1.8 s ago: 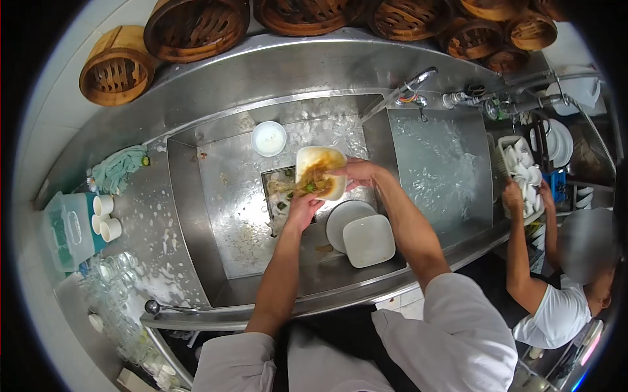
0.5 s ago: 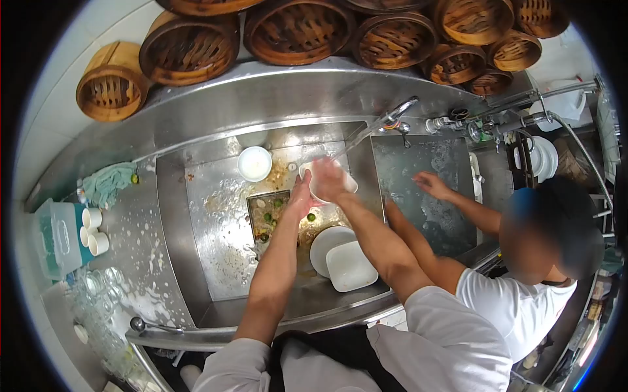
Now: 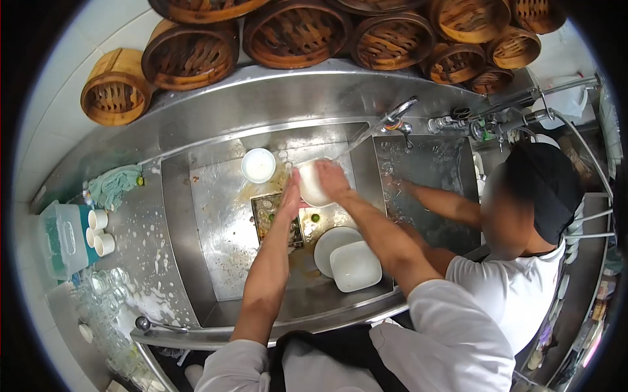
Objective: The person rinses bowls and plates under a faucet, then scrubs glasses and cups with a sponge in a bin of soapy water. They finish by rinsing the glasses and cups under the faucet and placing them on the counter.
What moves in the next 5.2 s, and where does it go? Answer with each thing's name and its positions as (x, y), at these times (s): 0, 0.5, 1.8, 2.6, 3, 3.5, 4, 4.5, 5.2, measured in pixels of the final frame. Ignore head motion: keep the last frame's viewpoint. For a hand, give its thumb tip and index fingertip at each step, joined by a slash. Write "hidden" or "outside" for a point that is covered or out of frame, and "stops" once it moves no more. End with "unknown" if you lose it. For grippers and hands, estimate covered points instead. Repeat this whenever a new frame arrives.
square white dish: (316, 183) (318, 188) (351, 272) stops
metal ladle: (143, 323) (143, 323) (143, 323) (157, 302) (278, 193) (325, 155) (368, 177) hidden hidden
left hand: (292, 165)/(300, 170) (293, 170)/(301, 174) (188, 320)/(178, 309) (124, 357)/(121, 352) (145, 349)/(143, 344) (178, 346)/(173, 338) (135, 377)/(122, 375) outside outside
right hand: (308, 180)/(311, 172) (330, 182)/(331, 168) (332, 165)/(325, 167) (170, 309)/(162, 302) (281, 206)/(283, 210) (333, 153)/(331, 150) (381, 182)/(383, 188) (82, 361)/(86, 365) (134, 375)/(131, 373)

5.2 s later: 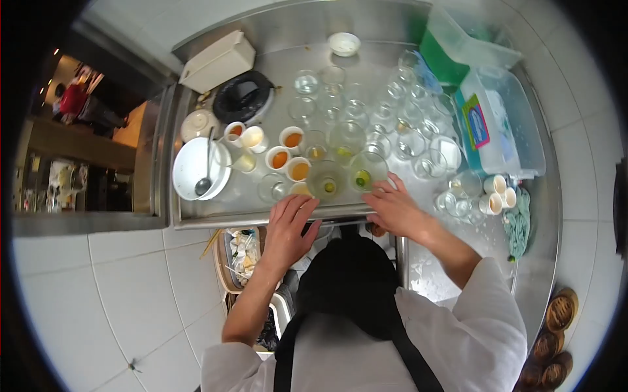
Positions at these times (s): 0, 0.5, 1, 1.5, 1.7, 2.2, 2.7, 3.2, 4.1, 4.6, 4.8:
tall clear glass: (327, 181) (329, 180) (446, 284) (454, 338) (498, 290) (501, 249) (519, 247) (516, 280) (468, 340) (519, 260) (520, 257)
tall clear glass: (367, 171) (367, 173) (469, 323) (453, 366) (501, 315) (499, 229) stops
blue sponge: (504, 147) (504, 147) (504, 147) (504, 147) (504, 147) (504, 147) (552, 150) (536, 254) (473, 366) (568, 253) (535, 147)
left hand: (310, 218)/(307, 199) (349, 194)/(320, 157) (474, 286)/(484, 244) (479, 341)/(478, 325) (503, 309)/(519, 275) (509, 270)/(523, 251) (493, 288)/(491, 296) (527, 283)/(523, 291) (472, 347)/(477, 343) (521, 265)/(522, 249) (525, 264)/(523, 253)
right hand: (373, 212)/(371, 200) (363, 190)/(390, 160) (485, 335)/(497, 323) (468, 374)/(466, 360) (503, 324)/(515, 321) (541, 227)/(559, 220) (548, 160)/(549, 154) (513, 295)/(516, 290) (478, 364)/(480, 356) (563, 256)/(568, 246) (528, 158)/(538, 141)

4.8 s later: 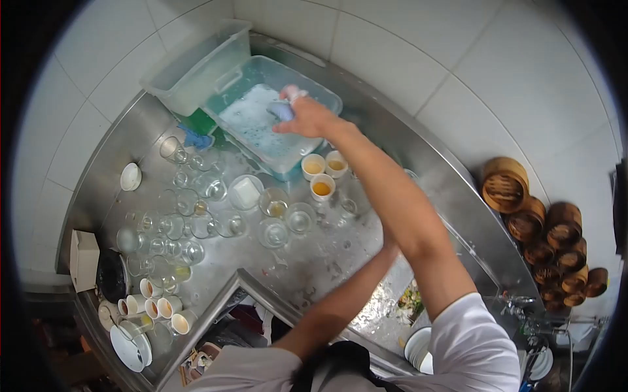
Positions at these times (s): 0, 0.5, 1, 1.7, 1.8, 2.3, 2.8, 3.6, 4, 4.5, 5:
tall clear glass: (345, 199) (356, 200) (390, 242) (401, 302) (395, 288) (362, 189) stops
blue sponge: (283, 111) (352, 195) (402, 264) (436, 299) (421, 302) (295, 109) (297, 204) (399, 250) (410, 248) (260, 241) (306, 240)
clear drinking glass: (300, 220) (300, 220) (300, 220) (300, 220) (300, 220) (300, 220) (300, 220) (390, 261) (377, 256) (366, 222) (366, 222)
clear drinking glass: (274, 232) (274, 232) (274, 232) (274, 232) (274, 232) (274, 232) (274, 232) (274, 232) (274, 232) (281, 242) (308, 251)
left hand: (404, 205)/(395, 194) (332, 209)/(360, 209) (401, 236)/(403, 237) (401, 300)/(405, 290) (393, 296)/(393, 279) (361, 200)/(353, 185) (293, 233)/(320, 228) (388, 270)/(390, 238) (376, 249)/(380, 238) (282, 246)/(301, 233) (308, 253)/(300, 230)
right hand: (284, 130)/(288, 98) (360, 201)/(358, 189) (405, 271)/(403, 261) (444, 306)/(436, 296) (437, 293)/(435, 283) (289, 124)/(299, 104) (297, 202)/(290, 186) (399, 258)/(404, 245) (415, 244)/(408, 237) (268, 236)/(263, 231) (314, 250)/(319, 234)

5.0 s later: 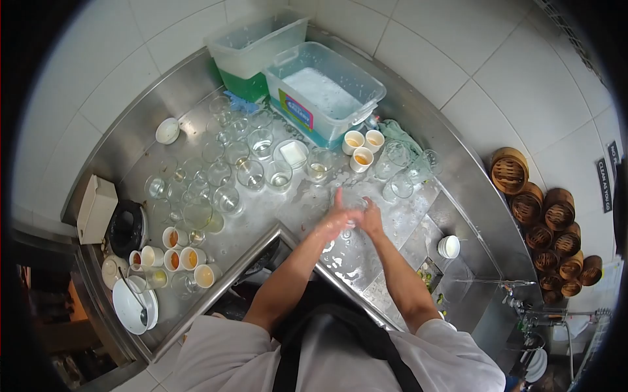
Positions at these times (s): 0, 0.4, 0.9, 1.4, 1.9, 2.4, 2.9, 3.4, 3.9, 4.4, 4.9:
blue sponge: (352, 194) (378, 199) (353, 185) (326, 170) (311, 166) (294, 161) (320, 181) (325, 178) (295, 178) (267, 179) (254, 168)
clear drinking glass: (348, 208) (344, 202) (370, 190) stops
clear drinking glass: (319, 169) (319, 169) (319, 169) (323, 177) (326, 181) (333, 159) stops
clear drinking glass: (279, 177) (279, 177) (279, 177) (279, 177) (279, 177) (279, 177) (306, 193) (296, 198) (336, 198) stops
clear drinking glass: (251, 175) (251, 175) (251, 175) (251, 175) (251, 175) (251, 175) (251, 175) (251, 175) (251, 175) (267, 179) (267, 192)
left hand: (352, 205)/(342, 188) (347, 199)/(347, 190) (315, 175)/(333, 176) (310, 159)/(326, 155) (324, 176)/(324, 170) (310, 176)/(308, 172) (296, 178)/(304, 174) (295, 192)/(296, 187) (322, 192)/(321, 190) (248, 171)/(262, 162) (273, 191)/(274, 179)
right hand: (354, 207)/(359, 193) (377, 187)/(372, 187) (319, 109)/(320, 106) (331, 169)/(331, 164) (331, 155)/(327, 147) (299, 155)/(297, 149) (316, 179)/(322, 166) (318, 171)/(330, 158) (333, 166)/(343, 161) (267, 173)/(269, 170) (270, 171)/(272, 165)

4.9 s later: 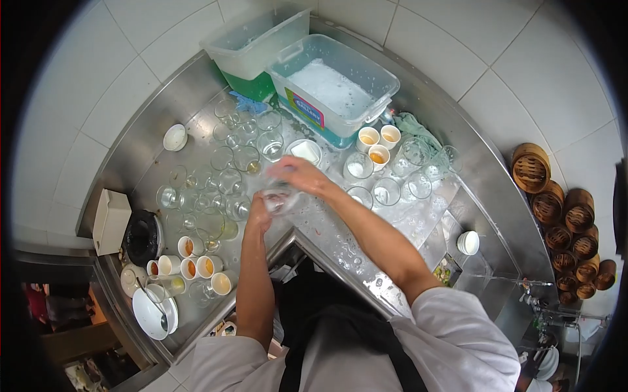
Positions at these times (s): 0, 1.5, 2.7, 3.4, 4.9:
blue sponge: (263, 176) hidden (345, 160) (332, 137) (282, 147)
clear drinking glass: (279, 199) (312, 201) stops
clear drinking glass: (271, 147) (271, 143) (316, 147) (311, 154) hidden
clear drinking glass: (247, 160) (247, 160) (247, 160) (247, 160) (276, 143)
left hand: (285, 198)/(286, 185) (283, 143)/(284, 142) (305, 125)/(318, 127) (304, 153)/(307, 137) (268, 132)/(282, 134)
right hand: (280, 179)/(282, 172) (326, 100)/(337, 97) (343, 154)/(344, 147) (327, 129)/(339, 122) (282, 153)/(279, 141)

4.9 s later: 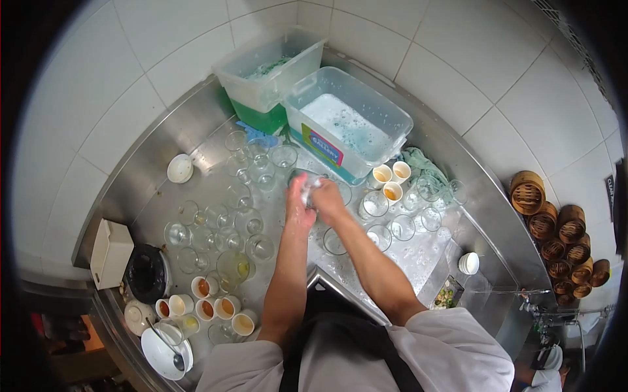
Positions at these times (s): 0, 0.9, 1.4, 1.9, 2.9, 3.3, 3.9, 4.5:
blue sponge: (308, 189) (293, 148) (299, 149) (306, 150) (282, 151) (273, 152) (280, 151) hidden
clear drinking glass: (284, 159) (284, 159) (289, 172) (290, 157) (267, 169) stops
clear drinking glass: (265, 179) (265, 179) (265, 179) (266, 179) (270, 179) (278, 172) (273, 180) hidden
left hand: (292, 172)/(306, 174) (298, 195)/(295, 184) (277, 162)/(296, 161) (289, 152)/(288, 138) (248, 180)/(268, 164) (253, 165)/(262, 157) (267, 177)/(260, 169) (251, 157)/(265, 152)
right hand: (308, 195)/(304, 182) (296, 146)/(297, 138) (294, 178)/(290, 169) (304, 152)/(307, 136) (260, 176)/(259, 172) (277, 161)/(274, 147) (271, 150)/(282, 137) (261, 161)/(260, 160)

